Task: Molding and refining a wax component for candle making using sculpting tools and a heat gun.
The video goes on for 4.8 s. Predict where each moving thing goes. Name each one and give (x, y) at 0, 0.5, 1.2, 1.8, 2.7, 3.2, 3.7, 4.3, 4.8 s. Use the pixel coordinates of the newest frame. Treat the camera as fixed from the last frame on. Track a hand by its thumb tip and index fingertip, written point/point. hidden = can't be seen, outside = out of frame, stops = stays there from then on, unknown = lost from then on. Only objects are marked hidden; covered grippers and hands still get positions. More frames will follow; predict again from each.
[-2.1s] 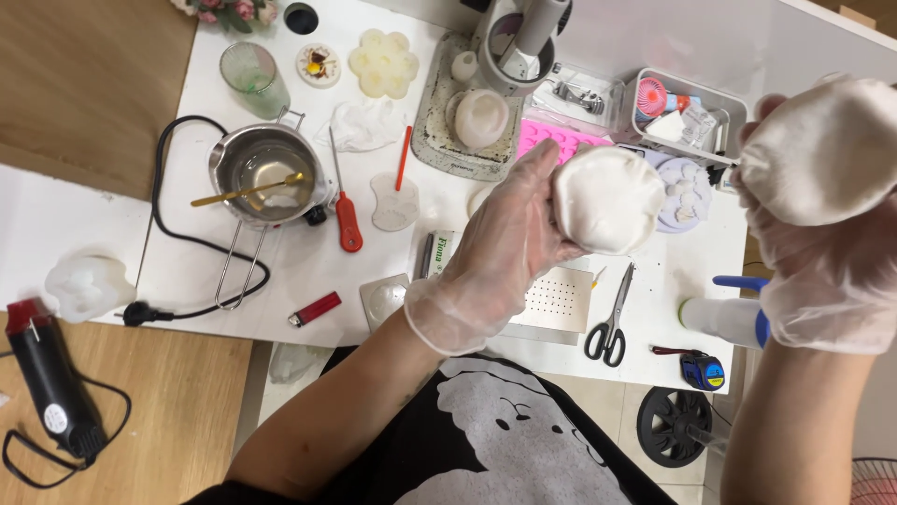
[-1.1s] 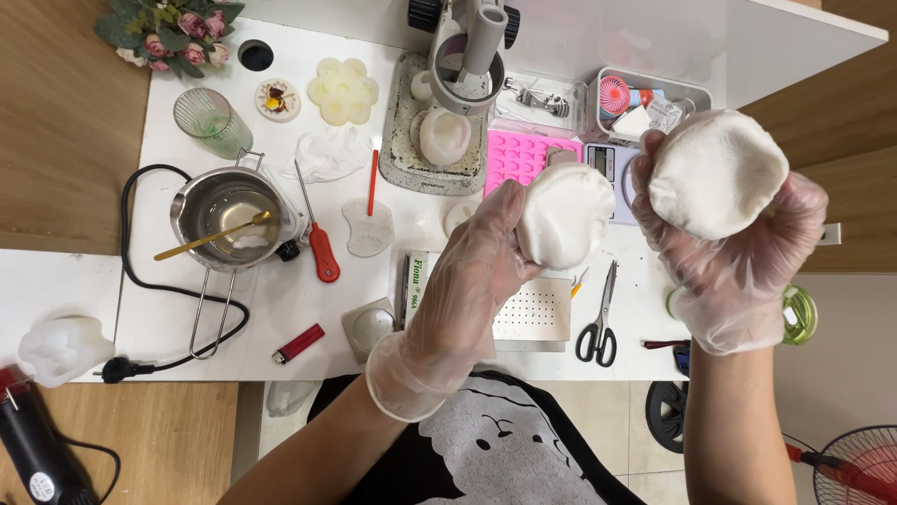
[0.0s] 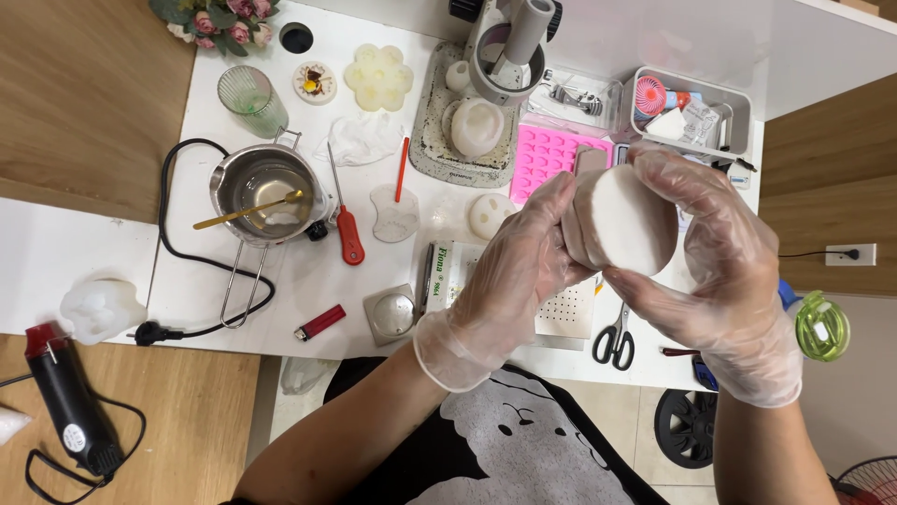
white domed mold half with wax layer: (576, 224) (418, 231) (140, 484) outside outside (41, 446) (14, 447) (65, 430) (69, 443)
white round flat-backed mold half: (628, 220) (540, 308) outside stops
black heat gun with red nozzle: (71, 400) (71, 400) (71, 400) (97, 409) (104, 315) (90, 238) outside hidden hidden
left hand: (549, 181)/(589, 170) (345, 214)/(389, 204) outside/(107, 488) outside outside outside/(19, 414) outside outside/(35, 378) outside/(26, 387)
right hand: (608, 273)/(653, 173) (546, 316)/(565, 252) (260, 370)/(235, 366) (92, 381)/(55, 390) (58, 194)/(10, 294) unknown

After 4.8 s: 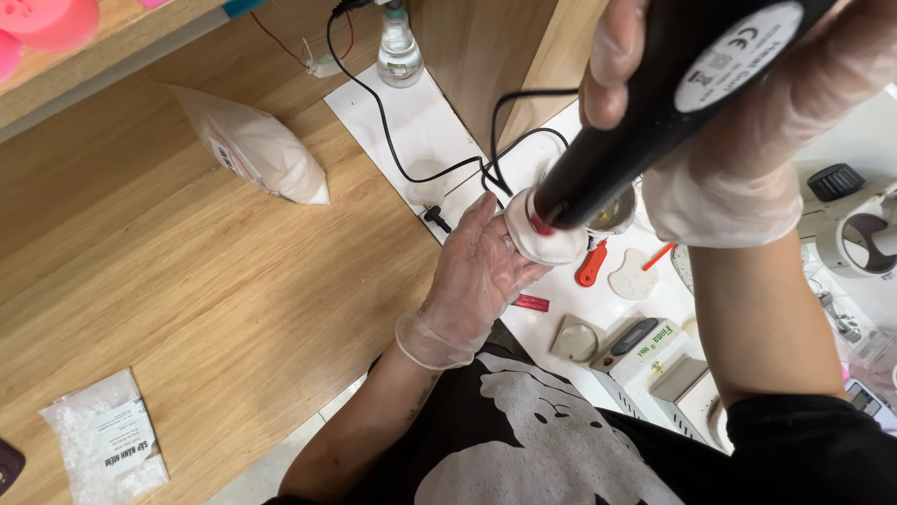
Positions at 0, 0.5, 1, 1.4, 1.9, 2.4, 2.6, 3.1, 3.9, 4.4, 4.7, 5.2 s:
white domed mold half with wax layer: (542, 231) (542, 241) (517, 225) (505, 222) (491, 233) (489, 243) (486, 249) (498, 262) (382, 244) (659, 265) (824, 364) (851, 436)
white round flat-backed mold half: (720, 421) (720, 421) (720, 421) (720, 421) (720, 421) (720, 421) (720, 421) (720, 421) (720, 421) (720, 421) (720, 421) outside
black heat gun with red nozzle: (670, 98) (615, 100) (643, 115) (624, 148) (485, 166) (434, 186) hidden (413, 182) (446, 227) (397, 253) stops
left hand: (484, 191)/(543, 190) (484, 199)/(540, 195) (455, 204)/(518, 204) (434, 204)/(505, 205) (427, 211)/(497, 206) (428, 222)/(496, 227) (422, 229)/(489, 233) (452, 253)/(492, 242) (305, 275)/(361, 239) (585, 235)/(636, 240) (781, 309)/(815, 339) (836, 386)/(851, 415)
right hand: (893, 64)/(655, 88) (849, 54)/(638, 91) (866, 25)/(638, 69) (779, 2)/(570, 46) (754, 52)/(537, 56) (689, 73)/(517, 95) (702, 130)/(522, 103) (626, 75)/(476, 111) (406, 196)/(433, 211) (701, 319)/(690, 303) outside (830, 497)/(893, 493)

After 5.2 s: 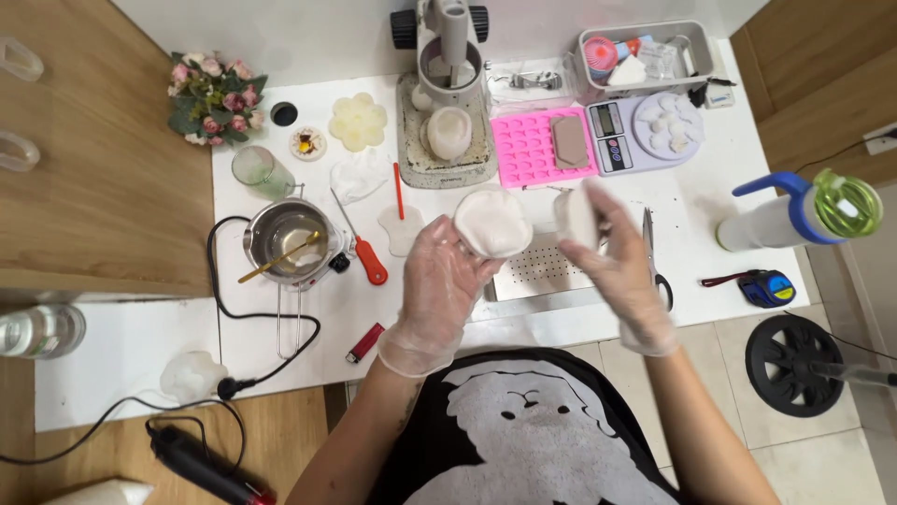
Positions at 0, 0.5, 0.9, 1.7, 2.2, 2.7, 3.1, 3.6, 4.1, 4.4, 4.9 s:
white domed mold half with wax layer: (492, 223) (510, 196) (509, 196) (532, 183) (554, 186) hidden hidden hidden hidden hidden hidden
white round flat-backed mold half: (576, 222) (548, 191) (550, 198) (554, 203) (565, 210) (541, 249) (551, 246) hidden hidden hidden hidden
left hand: (439, 214)/(485, 200) (501, 192)/(528, 170) (547, 211)/(544, 182) (555, 216)/(547, 194) (561, 219)/(553, 195) (535, 249)/(509, 223) (536, 256)/(536, 223) (581, 270)/(593, 228) (565, 269)/(580, 240) (569, 275)/(582, 240) (566, 279)/(582, 247)
right hand: (547, 254)/(576, 191) (529, 245)/(543, 144) (541, 240)/(563, 138) (560, 237)/(554, 203) (559, 249)/(556, 219) (545, 258)/(540, 256) (537, 254)/(553, 249) (536, 234)/(531, 208) (524, 238)/(518, 217) stops

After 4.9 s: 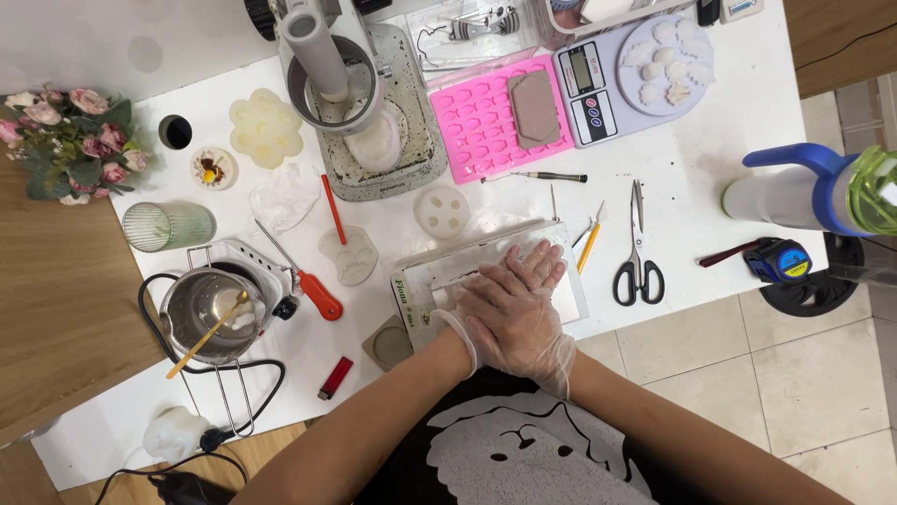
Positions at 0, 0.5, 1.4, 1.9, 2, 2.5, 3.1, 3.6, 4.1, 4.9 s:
white round flat-backed mold half: hidden hidden hidden hidden hidden hidden (472, 343) (634, 272) (626, 299) (581, 269)
left hand: (546, 298)/(561, 261) (541, 295)/(556, 257) (532, 306)/(556, 263) (534, 298)/(554, 257) (535, 297)/(556, 253) (545, 311)/(533, 245) (322, 348)/(343, 315) (355, 332)/(372, 309) (377, 324)/(394, 309) (383, 331)/(398, 317)
right hand: (469, 323)/(459, 294) (468, 327)/(456, 298) (446, 339)/(443, 316) (452, 332)/(442, 311) (452, 331)/(443, 309) (575, 336)/(552, 301) (477, 361)/(475, 290) (672, 253)/(612, 240) (682, 281)/(614, 251) (578, 264)/(619, 224)

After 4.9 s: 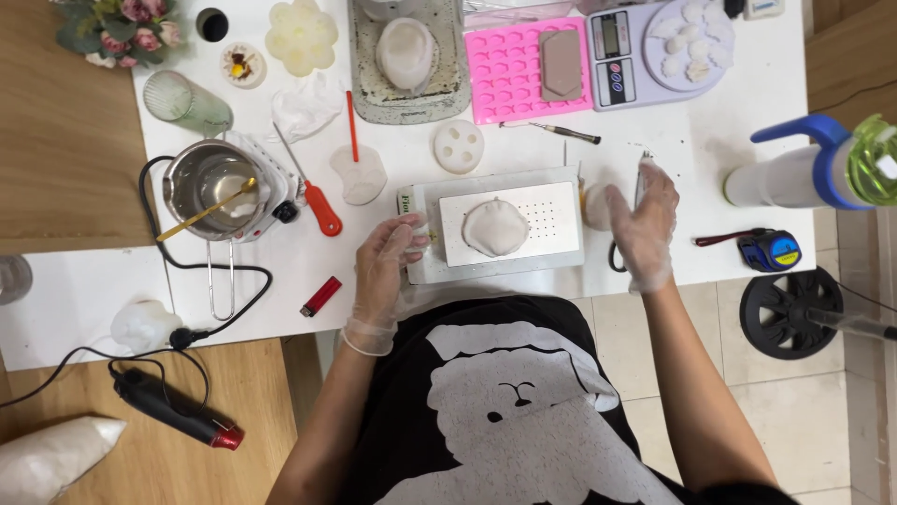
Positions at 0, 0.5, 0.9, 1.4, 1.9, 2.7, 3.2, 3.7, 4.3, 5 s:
white domed mold half with wax layer: (495, 227) (494, 237) (484, 213) (615, 140) (673, 74) (700, 107) (646, 65) (625, 94) (538, 129) (480, 200)
white round flat-backed mold half: (601, 206) (611, 228) (611, 228) (611, 228) (611, 228) (611, 228) (611, 228) (611, 228) (611, 228) (592, 218)
left hand: (404, 225)/(418, 221) (430, 236)/(442, 232) (433, 212)/(481, 191) (495, 147)/(597, 91) (452, 114)/outside (448, 174)/outside (406, 50)/outside (411, 99)/outside (420, 161)/(521, 50) (431, 187)/(478, 170)
right hand: (599, 203)/(643, 172) (489, 271)/(525, 186) (470, 266)/(547, 148) (550, 251)/(820, 56) unknown

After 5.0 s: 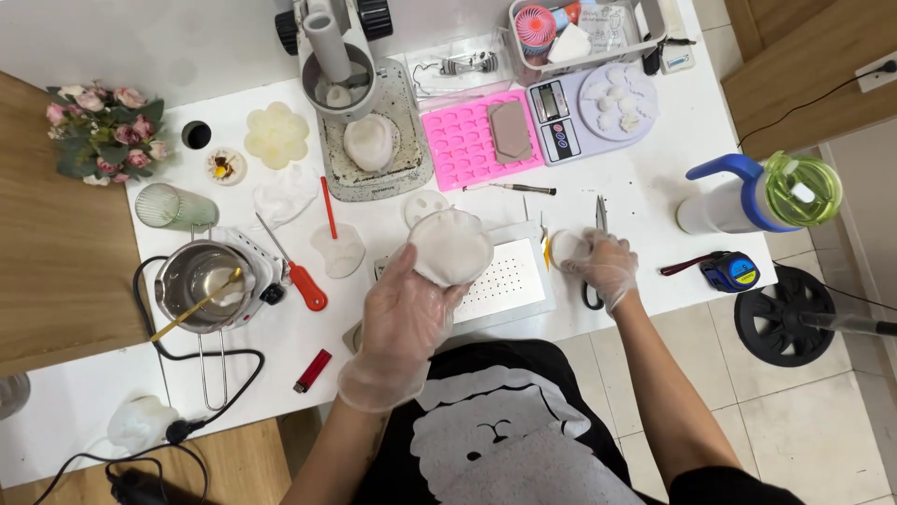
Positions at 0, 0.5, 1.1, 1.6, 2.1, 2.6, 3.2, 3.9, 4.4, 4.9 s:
white domed mold half with wax layer: (451, 247) (453, 278) (438, 277) hidden hidden hidden hidden (498, 273) hidden hidden
white round flat-backed mold half: (569, 250) (569, 254) (583, 239) (459, 295) (469, 280) (475, 284) (461, 290) (460, 279) (471, 294) (470, 295)
left hand: (407, 241)/(448, 221) (428, 272)/(433, 260) (435, 285)/(404, 255) (435, 282)/(442, 259) (454, 268)/(457, 252) (486, 296)/(470, 242) (476, 313)/(489, 249) (493, 301)/(484, 228) (519, 234)/(509, 210) (512, 237)/(505, 213)
right hand: (558, 267)/(590, 233) (579, 253)/(584, 241) (590, 243)/(592, 232) (453, 335)/(469, 286) (482, 292)/(499, 281) (499, 299)/(508, 307) (541, 292)/(540, 299) (556, 282)/(553, 286) (570, 271)/(567, 275) (570, 273)/(567, 277)

